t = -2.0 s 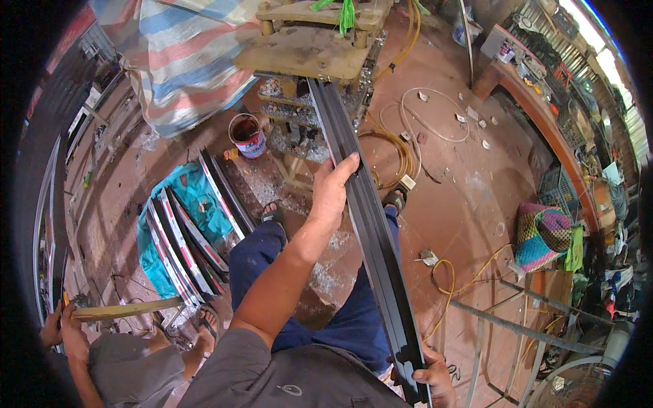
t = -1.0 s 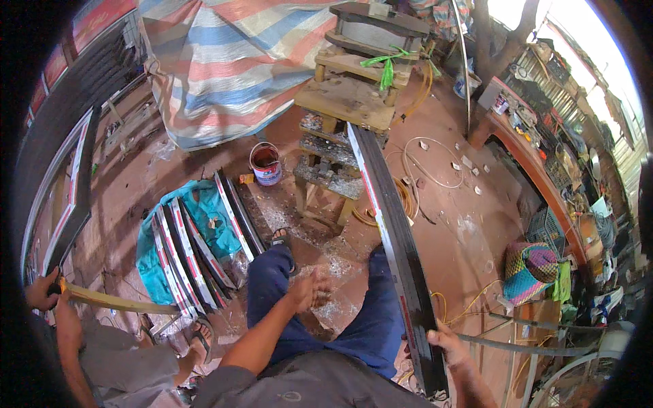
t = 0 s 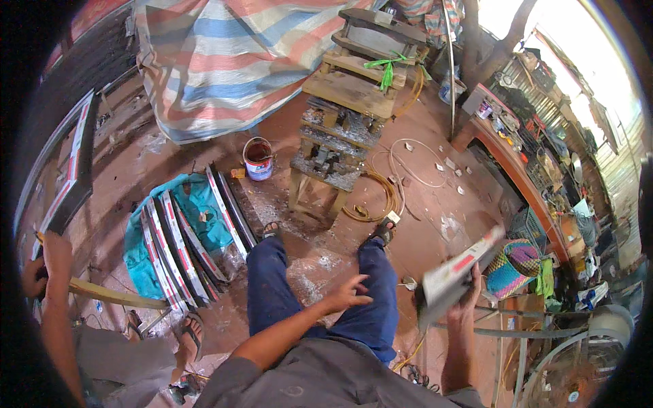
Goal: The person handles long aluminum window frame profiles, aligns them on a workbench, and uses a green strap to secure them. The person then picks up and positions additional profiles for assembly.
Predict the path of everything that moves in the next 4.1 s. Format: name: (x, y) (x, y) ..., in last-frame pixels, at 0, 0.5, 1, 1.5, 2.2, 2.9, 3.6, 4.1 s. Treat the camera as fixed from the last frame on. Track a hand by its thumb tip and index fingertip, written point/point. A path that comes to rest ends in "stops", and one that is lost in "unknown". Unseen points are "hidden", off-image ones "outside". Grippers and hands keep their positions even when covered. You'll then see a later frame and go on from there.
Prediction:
long dark aluminum profile with white label film: (459, 273) (375, 237) (382, 257) (381, 237) (386, 230) (387, 226) (390, 226) (392, 227)
left hand: (367, 301)/(366, 276) (406, 291)/(394, 277) (393, 263)/(391, 266) (394, 231)/(391, 242) (395, 206)/(399, 218) stops
right hand: (479, 265)/(461, 258) (410, 305)/(377, 290) (412, 352)/(409, 333) (413, 330)/(406, 311) (425, 311)/(415, 293) (422, 312)/(411, 301) (428, 304)/(411, 308) (426, 301)/(410, 301)

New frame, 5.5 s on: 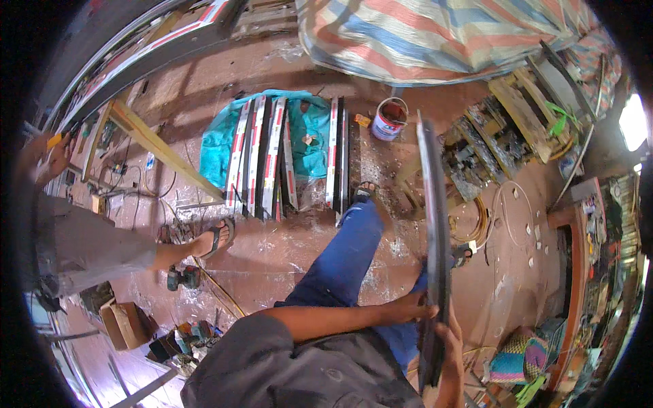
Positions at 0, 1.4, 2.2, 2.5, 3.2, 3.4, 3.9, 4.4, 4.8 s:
long dark aluminum profile with white label film: (437, 245) (282, 153) stops
long dark aluminum profile with white label film: (334, 153) (333, 154) (315, 193) (390, 201) (473, 283) (492, 282) (496, 269) (500, 262) (502, 256)
left hand: (433, 303)/(437, 302) (333, 194)/(321, 190) (296, 189)/(320, 204) (401, 255)/(404, 248) (485, 242)/(478, 246) (512, 244)/(505, 249) (515, 221)/(509, 226) (515, 208)/(509, 213) (516, 207)/(510, 211)
right hand: (441, 325)/(442, 300) (394, 274)/(392, 276) (407, 266)/(401, 265) (429, 278)/(412, 257) outside/(425, 385) outside/(432, 381) (441, 397)/(443, 367) (466, 386)/(455, 361) (467, 386)/(458, 358)

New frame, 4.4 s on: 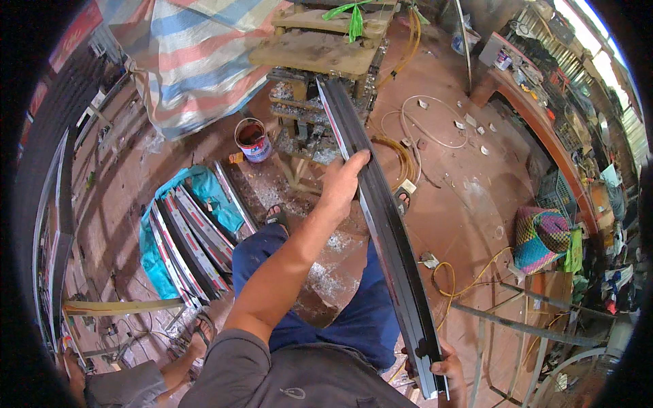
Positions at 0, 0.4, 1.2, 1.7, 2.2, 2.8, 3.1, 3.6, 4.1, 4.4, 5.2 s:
long dark aluminum profile with white label film: (384, 222) (381, 216) (383, 217) (385, 222) (386, 229) (448, 331) (436, 340) (412, 286) (390, 275) (396, 274) (388, 266)
left hand: (363, 151)/(367, 158) (363, 149)/(365, 155) (362, 148)/(364, 153) (365, 148)/(365, 152) (342, 221)/(347, 229) (411, 327)/(415, 281) (433, 315)/(437, 297) (321, 258)/(318, 260) (271, 268)/(270, 271) (253, 255)/(259, 262) (398, 257)/(402, 264)
right hand: (432, 368)/(418, 338) (431, 370)/(422, 331) (430, 371)/(419, 334) (432, 365)/(415, 333) (435, 360)/(420, 322) (470, 388)/(447, 375) (464, 364)/(429, 332) (452, 304)/(444, 303) (386, 290)/(409, 287) (391, 284)/(399, 283) (405, 382)/(425, 345)

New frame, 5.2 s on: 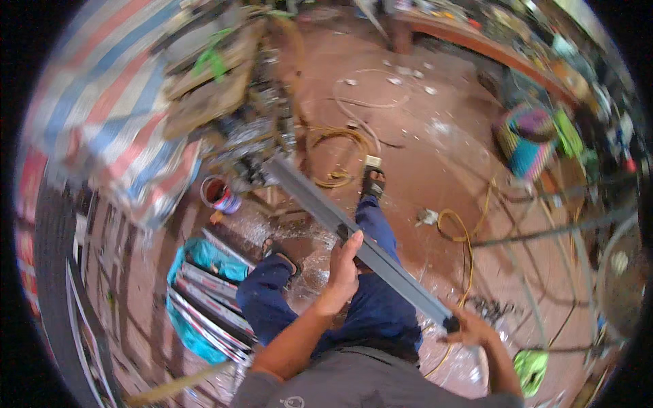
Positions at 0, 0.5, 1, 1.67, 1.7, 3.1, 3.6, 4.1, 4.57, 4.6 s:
long dark aluminum profile with white label film: (362, 245) (331, 224) (324, 214) (314, 214) (313, 213) (311, 202) (322, 210) (321, 225) (341, 238) (340, 243)
left hand: (356, 233)/(368, 238) (287, 195)/(310, 202) (275, 176)/(302, 181) (258, 159)/(280, 169) (256, 158)/(279, 169) (259, 155)/(278, 161) (287, 223)/(319, 222) (317, 290)/(326, 290) (332, 296)/(341, 293) (335, 297)/(344, 293)
right hand: (440, 346)/(444, 300) (432, 354)/(426, 306) (427, 346)/(421, 294) (414, 342)/(408, 290) (412, 341)/(406, 289) (407, 336)/(401, 287) (404, 326)/(395, 279) (403, 326)/(394, 276) (444, 354)/(434, 315) (446, 357)/(435, 318)

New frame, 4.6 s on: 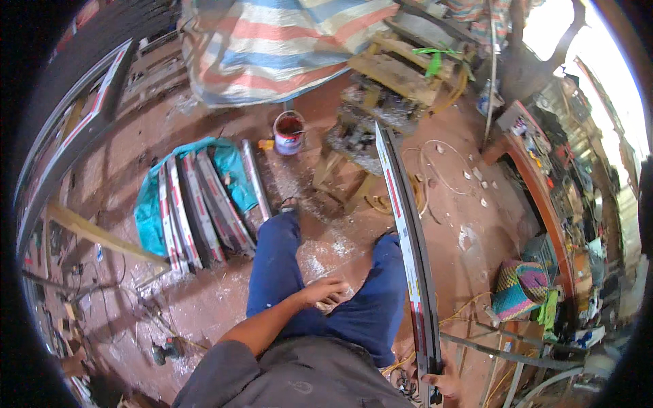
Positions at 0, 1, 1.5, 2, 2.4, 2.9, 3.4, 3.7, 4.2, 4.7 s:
long dark aluminum profile with white label film: (415, 247) (202, 207) stops
long dark aluminum profile with white label film: (256, 181) (256, 181) (261, 185) (257, 188) (243, 175) (356, 237) (421, 240) (429, 225) (430, 218) (430, 211)
left hand: (346, 284)/(347, 288) (214, 225)/(205, 230) (278, 223)/(261, 222) (259, 222)/(259, 226) (236, 177)/(250, 186) (365, 263)/(375, 271) (426, 209)/(420, 214) (428, 183)/(421, 190) (427, 177)/(418, 184) (423, 157)/(418, 167)
right hand: (422, 381)/(424, 349) (350, 265)/(354, 264) (338, 261)/(341, 261) (340, 259)/(343, 259) (347, 247)/(345, 249) (396, 301)/(379, 283) (430, 387)/(417, 367) (427, 372)/(420, 347) (439, 362)/(423, 334) (447, 345)/(429, 319)

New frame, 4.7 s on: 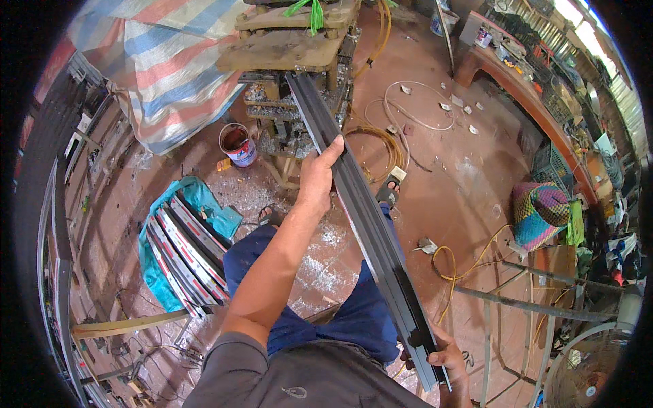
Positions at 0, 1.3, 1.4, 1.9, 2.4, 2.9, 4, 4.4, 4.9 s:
long dark aluminum profile with white label film: (365, 214) (362, 208) (362, 209) (366, 220) (363, 229) (382, 245) (381, 252) (370, 246) (366, 227)
left hand: (340, 140)/(344, 151) (340, 136)/(342, 145) (337, 136)/(342, 145) (323, 144)/(343, 154) (303, 277)/(311, 280) (315, 277)/(315, 278) (391, 270)/(394, 262) (344, 206)/(360, 211) (333, 165)/(348, 176)
right hand: (429, 362)/(416, 321) (432, 360)/(416, 321) (429, 360)/(415, 322) (431, 355)/(417, 323) (429, 351)/(412, 308) (445, 366)/(426, 332) (420, 356)/(443, 322) (414, 370)/(419, 327) (415, 343)/(409, 310)

